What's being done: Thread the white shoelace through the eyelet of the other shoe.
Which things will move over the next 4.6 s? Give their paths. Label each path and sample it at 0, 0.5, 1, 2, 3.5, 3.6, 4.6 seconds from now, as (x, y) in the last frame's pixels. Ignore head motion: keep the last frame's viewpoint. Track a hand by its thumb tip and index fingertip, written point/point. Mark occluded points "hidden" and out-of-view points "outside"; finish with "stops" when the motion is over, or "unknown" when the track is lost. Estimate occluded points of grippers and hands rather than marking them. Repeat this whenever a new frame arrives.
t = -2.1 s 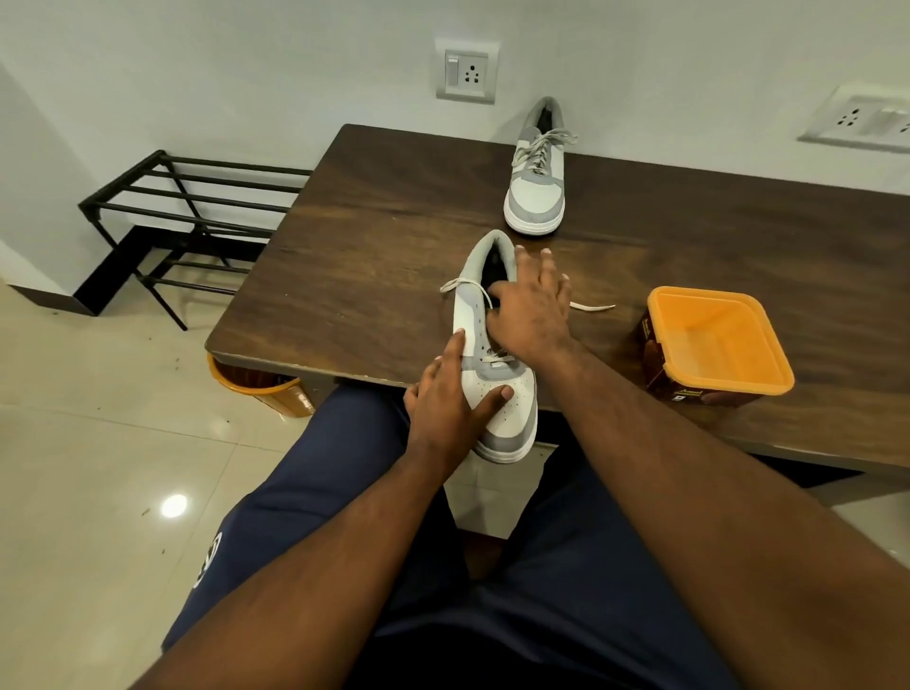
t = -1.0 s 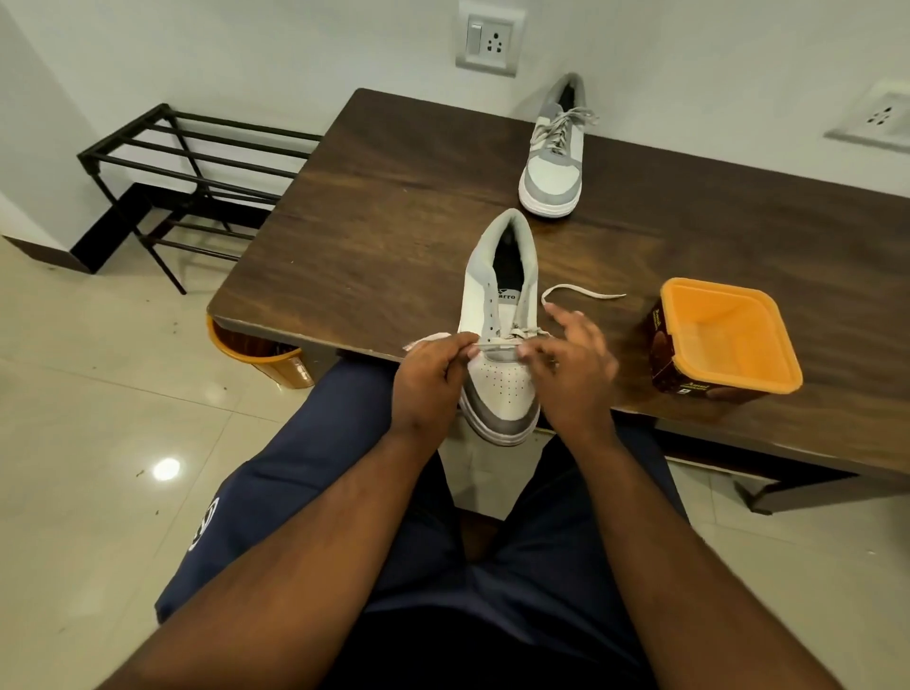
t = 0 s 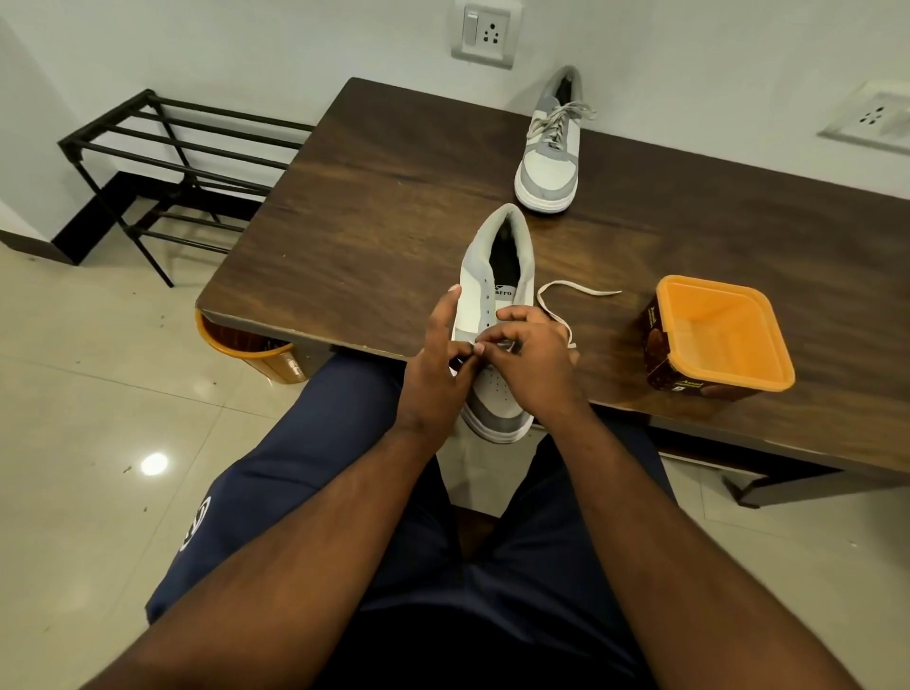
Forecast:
left hand: (484, 352)/(455, 285) (476, 350)/(468, 322) (472, 337)/(477, 320) (480, 337)/(473, 315) (478, 325)/(483, 319) (485, 327)/(481, 316) (488, 327)/(468, 299)
right hand: (476, 339)/(474, 336) (510, 305)/(509, 307) (501, 325)/(500, 328) (491, 334)/(475, 338) (507, 313)/(502, 323) (515, 316)/(511, 324) (502, 315)/(498, 328)

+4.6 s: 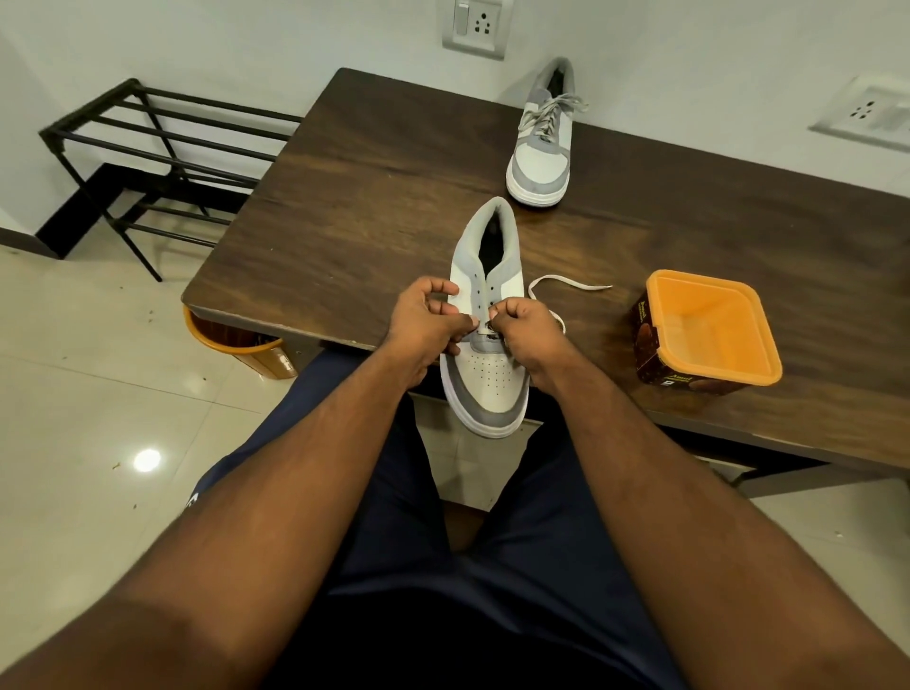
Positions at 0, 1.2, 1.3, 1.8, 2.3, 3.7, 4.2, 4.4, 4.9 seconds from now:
white shoelace: (486, 330) (480, 328) (480, 327) (468, 321) (461, 320) (492, 329) stops
left hand: (477, 323)/(457, 294) (470, 333)/(466, 319) (470, 329)/(469, 316) (400, 302)/(405, 301) (462, 315)/(462, 293) (473, 319)/(478, 322) (438, 322)/(420, 345) (466, 324)/(466, 337) (468, 281)/(484, 281)
right hand: (491, 311)/(487, 323) (479, 316)/(479, 319) (479, 315)/(476, 320) (476, 328)/(474, 326) (478, 325)/(477, 332) (520, 333)/(517, 315) (539, 326)/(538, 331) (510, 338)/(509, 336) (439, 365)/(432, 343)

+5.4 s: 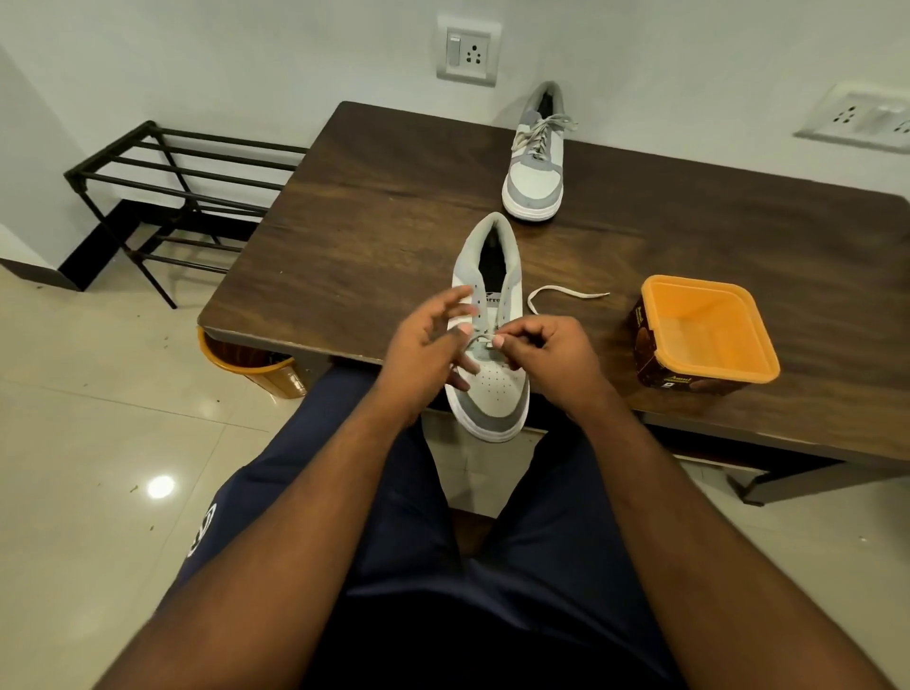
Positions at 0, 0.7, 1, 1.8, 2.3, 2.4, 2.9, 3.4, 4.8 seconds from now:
white shoelace: (488, 341) (492, 338) (498, 324) (494, 315) (506, 326) (508, 326) (512, 329) (527, 306) (504, 332)
left hand: (467, 330)/(472, 290) (482, 341)/(477, 330) (488, 320)/(490, 321) (487, 316)/(501, 322) (499, 316)/(503, 326) (500, 317)/(504, 328) (502, 314)/(509, 325) (507, 339)/(484, 312) (508, 336)/(486, 316)
right hand: (496, 340)/(492, 340) (505, 335)/(504, 326) (518, 305)/(513, 292) (494, 319)/(502, 320) (512, 323)/(509, 320) (511, 323)/(508, 322) (522, 323)/(518, 315) (590, 265)/(581, 268) (507, 323)/(508, 326)

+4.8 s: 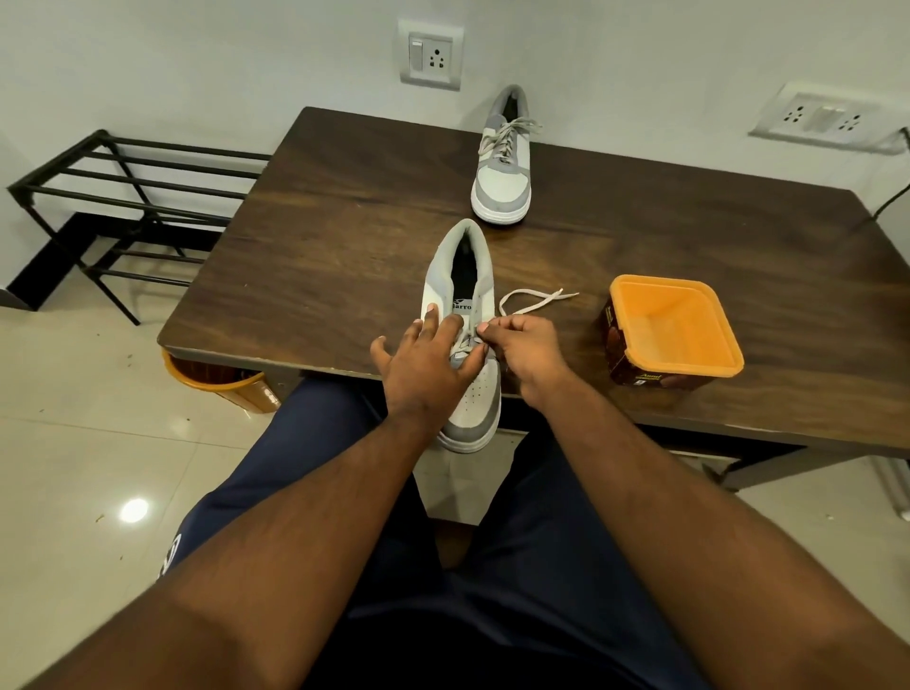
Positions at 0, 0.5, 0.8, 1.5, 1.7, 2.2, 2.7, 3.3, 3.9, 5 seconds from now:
white shoelace: (476, 339) (487, 300) (498, 310) (473, 347) (483, 348) (475, 348) (468, 351) (456, 359) (468, 328) (455, 331)
left hand: (481, 342)/(458, 323) (481, 342)/(459, 323) (479, 336)/(458, 298) (467, 368)/(489, 392) (449, 371)/(457, 391) (429, 362)/(429, 375) (411, 359)/(417, 355) (433, 357)/(414, 331) (462, 296)/(437, 313) (442, 330)/(444, 326)
right hand: (479, 329)/(480, 332) (522, 199)/(517, 201) (518, 266)/(520, 261) (484, 344)/(481, 334) (519, 342)/(515, 334) (527, 351)/(521, 351) (506, 353)/(511, 340) (449, 378)/(445, 341) (488, 312)/(481, 312) (457, 322)/(449, 325)

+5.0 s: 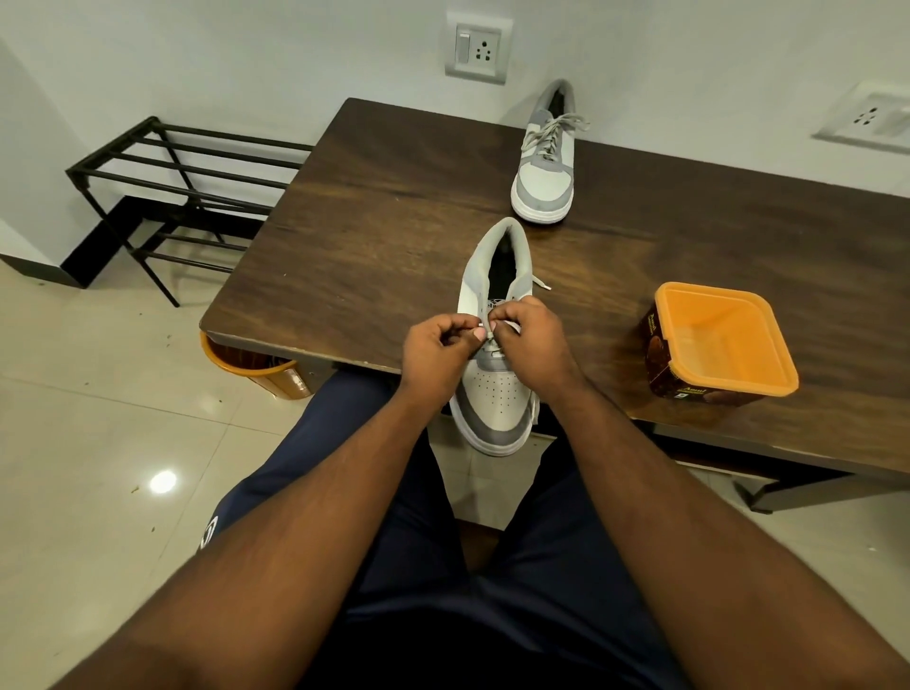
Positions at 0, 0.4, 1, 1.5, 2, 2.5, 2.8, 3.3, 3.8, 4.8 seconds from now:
left hand: (479, 331)/(481, 326) (403, 318)/(411, 308) (479, 325)/(485, 330) (478, 328)/(478, 332) (457, 322)/(463, 300) (431, 310)/(434, 303) (476, 320)/(475, 328) (497, 314)/(497, 325) (449, 280)/(459, 283) (480, 314)/(486, 318)
right hand: (495, 324)/(486, 326) (500, 327)/(495, 307) (524, 327)/(499, 317) (518, 325)/(497, 316) (518, 326)/(500, 317) (520, 328)/(502, 317) (522, 327)/(504, 318) (511, 327)/(500, 320) (512, 344)/(507, 351) (522, 325)/(522, 310)

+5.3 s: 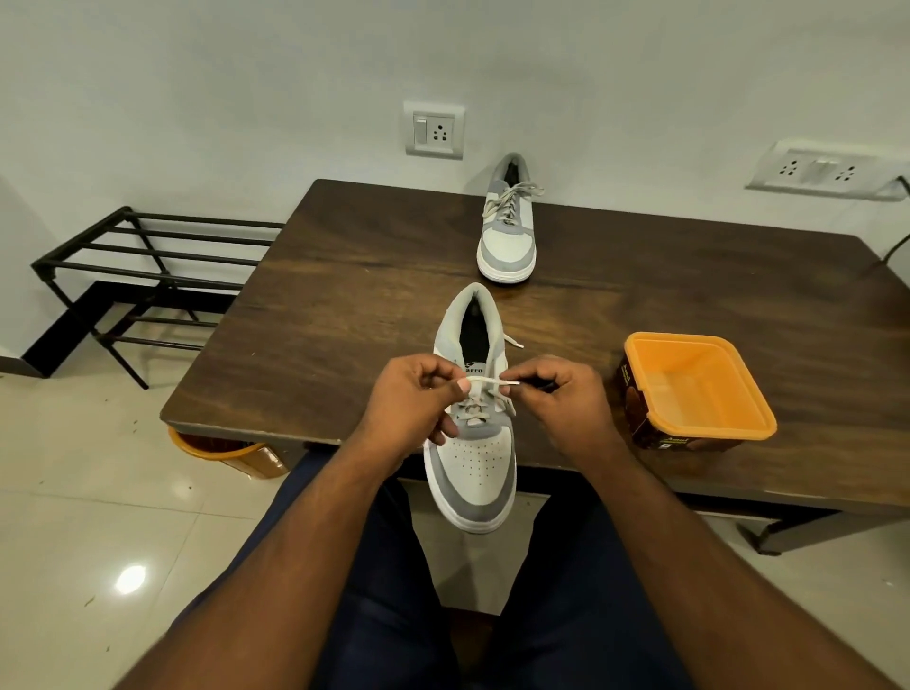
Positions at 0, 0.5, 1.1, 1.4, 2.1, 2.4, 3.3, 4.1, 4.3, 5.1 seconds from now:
white shoelace: (483, 386) (476, 393) (470, 397) (486, 371) (488, 388) (492, 392) (508, 368) (499, 379) (487, 386) (491, 400)
left hand: (466, 379)/(467, 384) (476, 379)/(473, 386) (449, 384)/(450, 388) (467, 348)/(476, 358) (478, 365)/(477, 375) (483, 369)/(483, 382) (488, 397)/(466, 367) (486, 398)/(460, 353) (474, 414)/(438, 381) (468, 446)/(464, 440)
right hand: (502, 390)/(497, 374) (491, 381)/(487, 373) (478, 371)/(488, 368) (491, 377)/(485, 382) (500, 381)/(489, 381) (501, 381)/(488, 383) (557, 298)/(559, 290) (512, 363)/(513, 317) (498, 417)/(521, 361) (495, 481)/(513, 497)

